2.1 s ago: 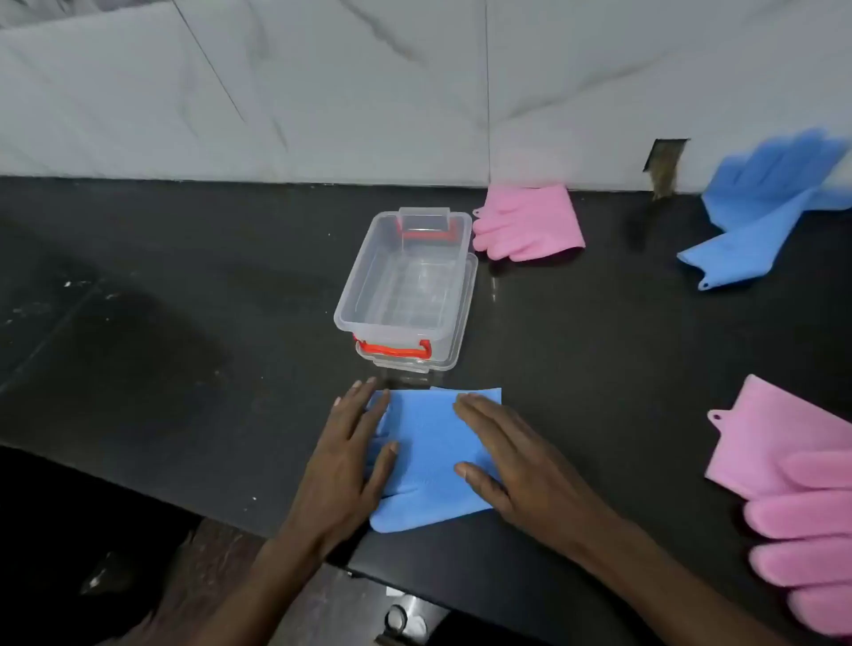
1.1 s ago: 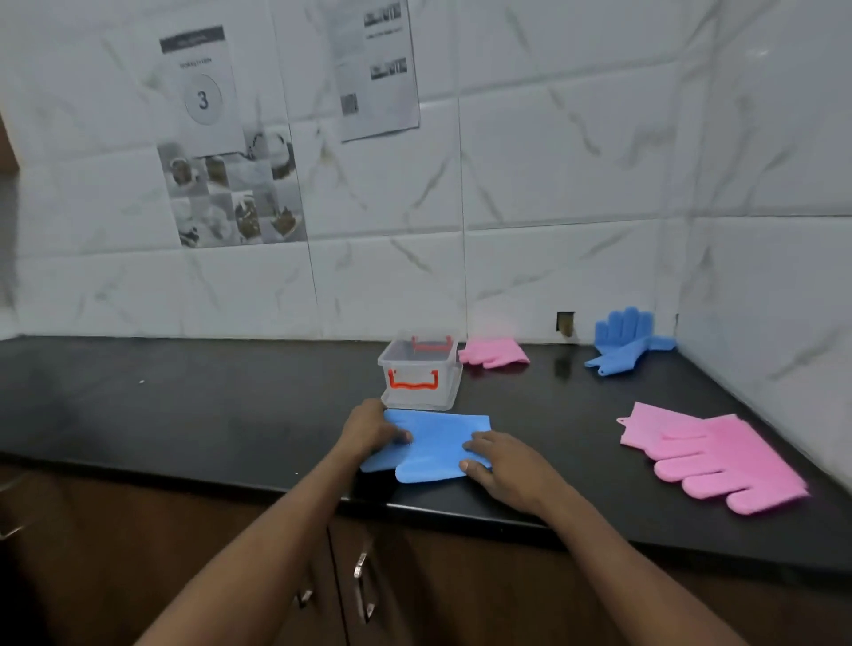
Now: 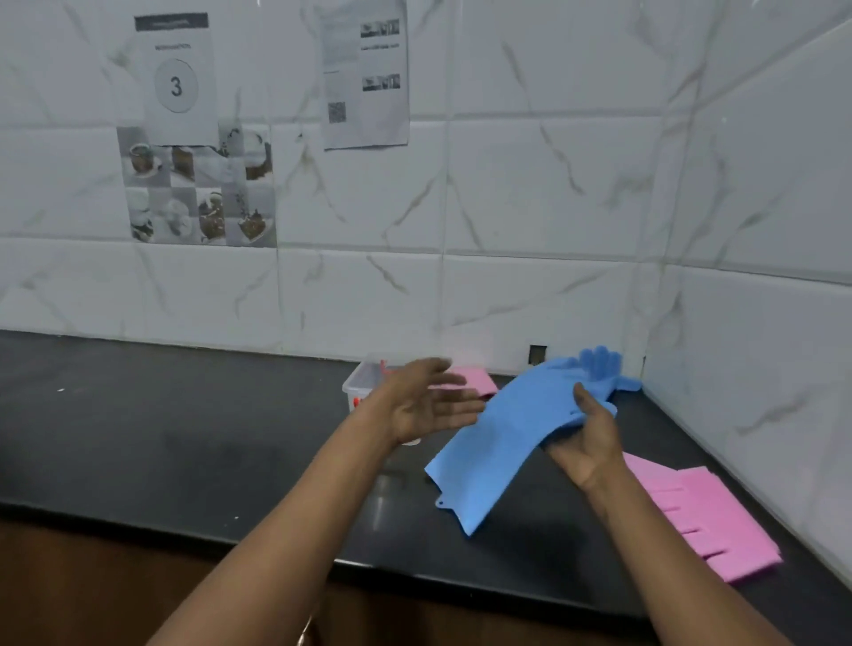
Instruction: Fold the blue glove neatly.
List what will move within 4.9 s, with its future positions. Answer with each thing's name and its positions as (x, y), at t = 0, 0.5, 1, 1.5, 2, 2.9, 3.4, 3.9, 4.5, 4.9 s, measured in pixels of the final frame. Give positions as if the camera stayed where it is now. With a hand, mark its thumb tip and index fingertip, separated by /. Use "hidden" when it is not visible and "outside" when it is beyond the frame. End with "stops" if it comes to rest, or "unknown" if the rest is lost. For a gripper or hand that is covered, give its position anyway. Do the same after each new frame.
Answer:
blue silicone glove: (513, 426) (590, 375) (480, 476) (477, 503) (486, 505) stops
blue silicone glove: (606, 365) (606, 365) (606, 365) (606, 365) (606, 365) (606, 365) (606, 365) (583, 384) (573, 377) (576, 361)
left hand: (454, 366)/(470, 386) (405, 397)/(456, 430) (419, 415)/(457, 436) (390, 449)/(403, 445) (381, 461)/(391, 458) (418, 444)/(420, 438) (447, 476)/(452, 465) (447, 473)/(454, 464) (440, 460)/(444, 454) (504, 440)/(510, 481)
right hand: (571, 384)/(550, 379) (622, 324)/(593, 311) (459, 461)/(474, 436) (542, 500)/(572, 471) (602, 474)/(623, 452) (616, 541)/(592, 519) (561, 420)/(563, 398) (597, 392)/(596, 385) (593, 294)/(602, 288) (586, 244)/(606, 234)

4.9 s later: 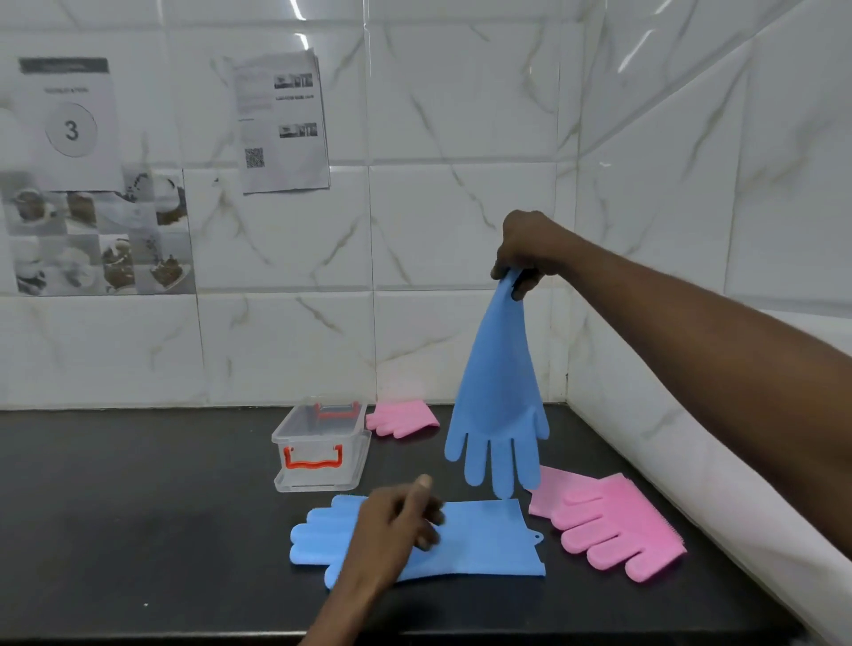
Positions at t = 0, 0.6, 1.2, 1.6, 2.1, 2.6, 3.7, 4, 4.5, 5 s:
blue silicone glove: (499, 386) (496, 439) (463, 470) (431, 467) (433, 431) (411, 541) (417, 534) (419, 533) (418, 523) (417, 520)
left hand: (431, 474)/(441, 516) (433, 420)/(454, 405) (404, 459)/(407, 431) (362, 453)/(395, 450) unknown
right hand: (492, 281)/(507, 271) (594, 457)/(575, 433) (540, 462)/(530, 462) (532, 432)/(502, 421) (522, 460)/(502, 462) (491, 519)/(517, 482) (510, 509)/(522, 496) (521, 509)/(525, 496) (524, 516)/(529, 516) (516, 521)/(526, 507)

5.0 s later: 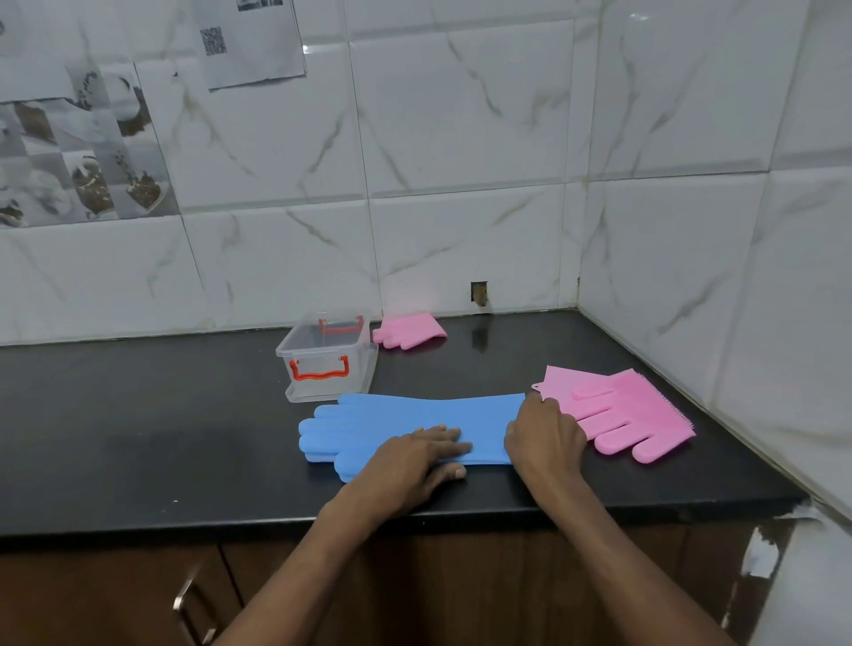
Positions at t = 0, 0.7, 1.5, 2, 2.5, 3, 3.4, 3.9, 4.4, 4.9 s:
blue silicone glove: (477, 461) (477, 461) (477, 461) (443, 459) (392, 465) (399, 464) (392, 462) (372, 459) (350, 445) (335, 435)
blue silicone glove: (426, 418) (431, 431) (431, 431) (428, 430) (399, 439) (401, 436) (395, 438) (380, 433) (355, 425) (339, 421)
left hand: (463, 464)/(472, 436) (408, 434)/(404, 401) (417, 442)/(414, 405) (424, 436)/(466, 435) (450, 372)/(426, 395) (414, 395)/(420, 399) (421, 404)/(411, 393) (398, 365)/(398, 415) (370, 395)/(364, 404) (334, 398)/(326, 416)
right hand: (524, 416)/(534, 403) (466, 426)/(467, 418) (507, 416)/(536, 427) (513, 423)/(530, 408) (433, 472)/(420, 433) (482, 433)/(474, 408) (437, 431)/(472, 437) (422, 401)/(429, 390) (373, 457)/(382, 405) (326, 466)/(330, 416)

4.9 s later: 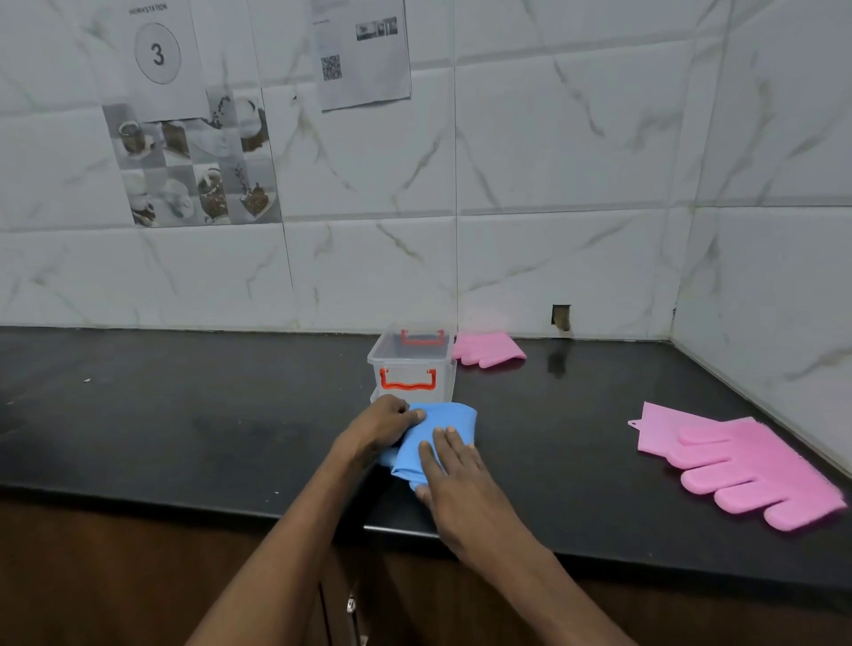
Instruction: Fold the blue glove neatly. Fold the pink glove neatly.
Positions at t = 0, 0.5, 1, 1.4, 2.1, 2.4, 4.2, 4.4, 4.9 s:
blue silicone glove: (429, 450) (437, 448) (419, 456) (409, 447) (428, 454) (405, 450) stops
blue silicone glove: (434, 437) (442, 439) (419, 446) (413, 435) (429, 444) (409, 438) stops
pink silicone glove: (736, 461) (736, 461) (736, 461) (736, 461) (732, 450) (719, 439) (578, 388) (584, 418) (594, 465)
left hand: (423, 412)/(415, 429) (424, 426)/(433, 405) (396, 418)/(405, 392) (400, 421)/(417, 408) (417, 439)/(420, 420) (509, 472)/(515, 437) (492, 330)/(491, 326) (494, 405)/(490, 387) (504, 429)/(498, 437)
right hand: (419, 480)/(423, 429) (429, 477)/(421, 441) (429, 441)/(446, 427) (416, 434)/(418, 417) (694, 480)/(718, 470) (736, 384)/(746, 408) (659, 425)/(658, 422) (697, 412)/(697, 410) (709, 431)/(707, 431)

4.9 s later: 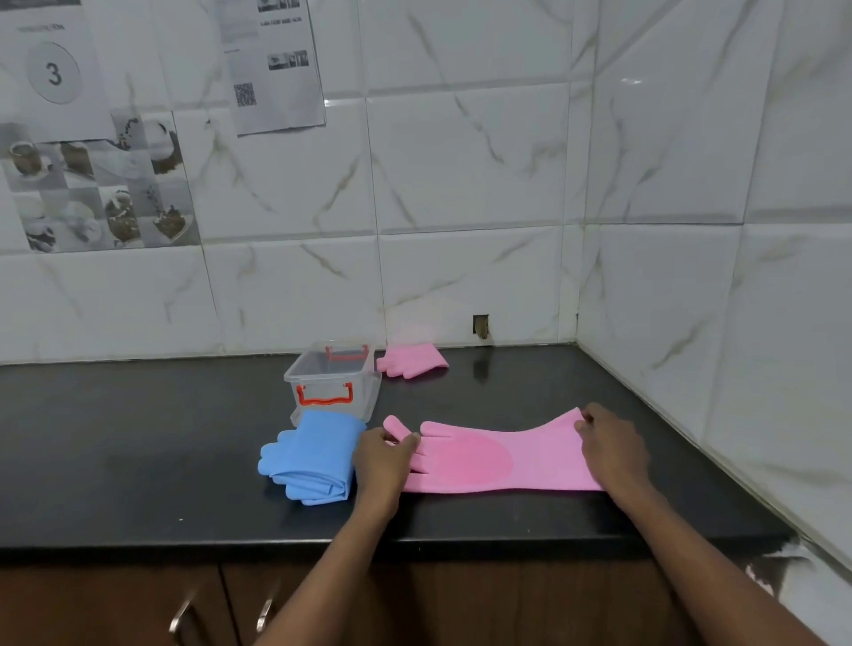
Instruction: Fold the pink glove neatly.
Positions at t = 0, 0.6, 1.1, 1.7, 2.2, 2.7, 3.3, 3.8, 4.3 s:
pink silicone glove: (413, 360) (413, 360) (413, 360) (413, 360) (408, 360) (474, 332) (503, 325) (494, 365) (486, 404)
left hand: (413, 433)/(406, 440) (465, 458)/(455, 427) (465, 452)/(462, 416) (462, 462)/(464, 431) (462, 461)/(463, 431) (467, 452)/(450, 411) (465, 385)/(478, 372) unknown
right hand: (586, 418)/(586, 418) (522, 467)/(530, 432) (496, 415)/(518, 392) (401, 390)/(404, 379) (429, 355)/(429, 349) (474, 288)/(488, 296) (512, 264)/(513, 267) (527, 320)/(543, 357) (566, 382)/(570, 388)

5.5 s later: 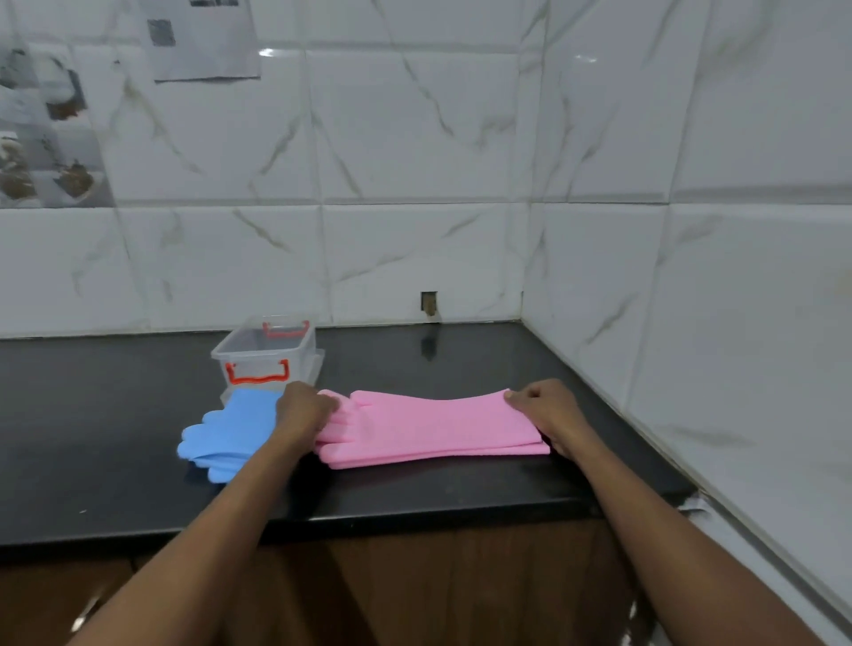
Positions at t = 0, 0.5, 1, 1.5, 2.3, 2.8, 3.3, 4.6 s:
pink silicone glove: (437, 453) (437, 453) (437, 453) (437, 453) (437, 453) (437, 453) (437, 453) (403, 446)
pink silicone glove: (429, 425) (434, 425) (428, 428) (438, 422) (434, 419) (432, 420) (430, 419) (402, 422)
left hand: (332, 403)/(324, 407) (340, 396)/(334, 403) (354, 380)/(332, 388) (453, 453)/(445, 407) (460, 447)/(470, 423) (475, 460)/(479, 422) (476, 467)/(492, 433) (430, 391)/(432, 399)
right hand: (506, 397)/(525, 417) (527, 414)/(530, 420) (526, 414)/(535, 420) (547, 406)/(552, 426) (562, 427)/(551, 418) (556, 430)/(545, 445) (515, 420)/(558, 434) (448, 439)/(430, 415)

